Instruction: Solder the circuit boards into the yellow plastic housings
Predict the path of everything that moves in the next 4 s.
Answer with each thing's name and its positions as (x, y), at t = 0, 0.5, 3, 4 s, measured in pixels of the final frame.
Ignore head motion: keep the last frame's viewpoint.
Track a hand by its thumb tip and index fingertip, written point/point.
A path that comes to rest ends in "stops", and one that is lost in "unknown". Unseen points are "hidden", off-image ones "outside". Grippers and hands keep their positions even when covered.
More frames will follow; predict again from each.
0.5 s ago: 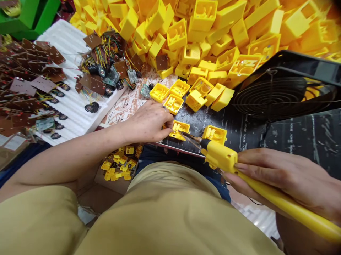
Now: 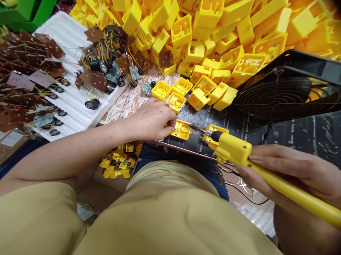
yellow soldering gun: (233, 149) (272, 143) hidden (209, 114)
yellow plastic housing: (216, 134) (216, 134) hidden (189, 126)
yellow plastic housing: (176, 101) (176, 101) (180, 104) (161, 123)
left hand: (170, 127)/(167, 129) (173, 124)/(168, 129) (172, 119)/(184, 110) (158, 126)/(169, 117)
right hand: (238, 171)/(244, 160) outside/(294, 125) unknown

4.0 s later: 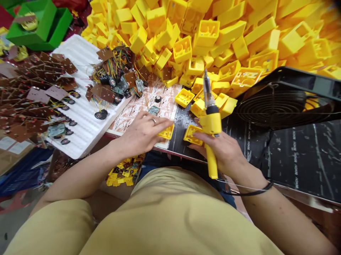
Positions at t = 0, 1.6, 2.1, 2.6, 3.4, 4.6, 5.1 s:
yellow soldering gun: (212, 123) (190, 117) (205, 132) (224, 152) (227, 150) (228, 145) hidden
yellow plastic housing: (194, 135) hidden (222, 144) stops
yellow plastic housing: (166, 132) hidden (200, 140) stops
green circuit board with wired speaker: hidden (152, 137) hidden hidden hidden (165, 136) (164, 137)
left hand: (164, 135)/(173, 125) (158, 134)/(158, 129) (172, 130)/(171, 134) (173, 129)/(173, 132) (173, 129)/(171, 132) (172, 120)/(171, 114) (167, 124)/(166, 125)
right hand: (194, 144)/(193, 136) (178, 144)/(178, 131) unknown

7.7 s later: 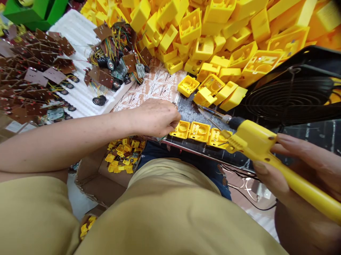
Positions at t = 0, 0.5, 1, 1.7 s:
yellow plastic housing: (219, 139) (219, 139) (219, 137) (210, 131)
yellow plastic housing: (181, 129) (180, 129) (180, 129) (166, 130)
left hand: (169, 125)/(168, 129) (174, 118)/(171, 117) (163, 102)/(161, 104) (174, 114)/(176, 116)

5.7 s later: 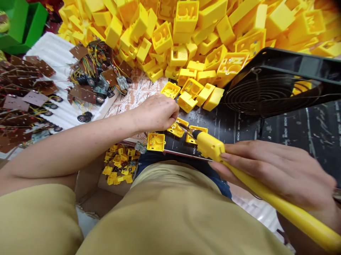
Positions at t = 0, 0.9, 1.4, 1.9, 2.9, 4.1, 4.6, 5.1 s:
yellow soldering gun: (210, 147) (218, 147) (221, 146) (274, 133) (231, 119) (212, 115) (220, 112) (189, 73)
yellow plastic housing: (186, 102) (186, 102) (186, 102) (186, 102) hidden (181, 133) stops
green circuit board with wired speaker: hidden hidden hidden hidden hidden hidden (129, 75) (135, 122)
right hand: (220, 164)/(227, 163) (218, 160)/(231, 140) (229, 166)/(241, 143) (231, 158)/(231, 144) (205, 142)/(206, 134) (188, 140)/(188, 128) (186, 141)/(190, 124) (155, 120)/(161, 101)

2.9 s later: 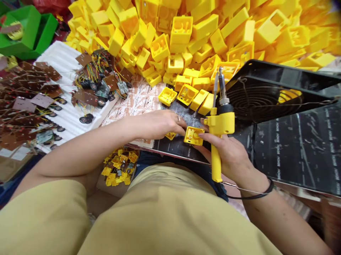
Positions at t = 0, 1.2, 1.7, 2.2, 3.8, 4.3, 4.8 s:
yellow soldering gun: (221, 123) (204, 119) (209, 116) (178, 82) (174, 119) (190, 133) (209, 150)
yellow plastic housing: (194, 136) (189, 138) (185, 138) hidden (196, 138) stops
yellow plastic housing: (167, 96) (167, 96) (167, 96) (167, 96) (167, 96) (167, 96) (166, 135)
green circuit board with wired speaker: hidden hidden (128, 82) (133, 125) (129, 110) stops
right hand: (198, 145)/(198, 136) (183, 142)/(181, 131) (180, 143)/(182, 127) (150, 123)/(155, 106) (163, 147)/(159, 136) unknown

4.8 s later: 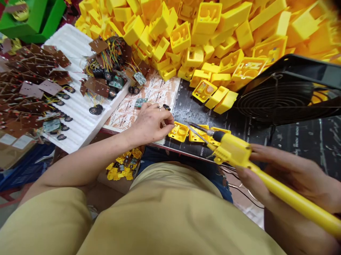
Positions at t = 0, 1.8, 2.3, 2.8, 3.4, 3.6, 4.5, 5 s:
yellow soldering gun: (233, 150) hidden (228, 150) (218, 159) (234, 155) (232, 149) (218, 113) (241, 114)
yellow plastic housing: (178, 132) (179, 132) (179, 132) (179, 131) (179, 133) (179, 132) (177, 132) (165, 129)
yellow plastic housing: (198, 133) (198, 133) (198, 133) (198, 133) (198, 133) (198, 133) (198, 134) (183, 129)
left hand: (172, 125)/(169, 126) (171, 124)/(168, 126) (172, 125)/(170, 127) (169, 131)/(167, 135) (168, 130)/(167, 135) (167, 130)/(166, 134) (153, 105)/(153, 104) (166, 115)/(166, 119)

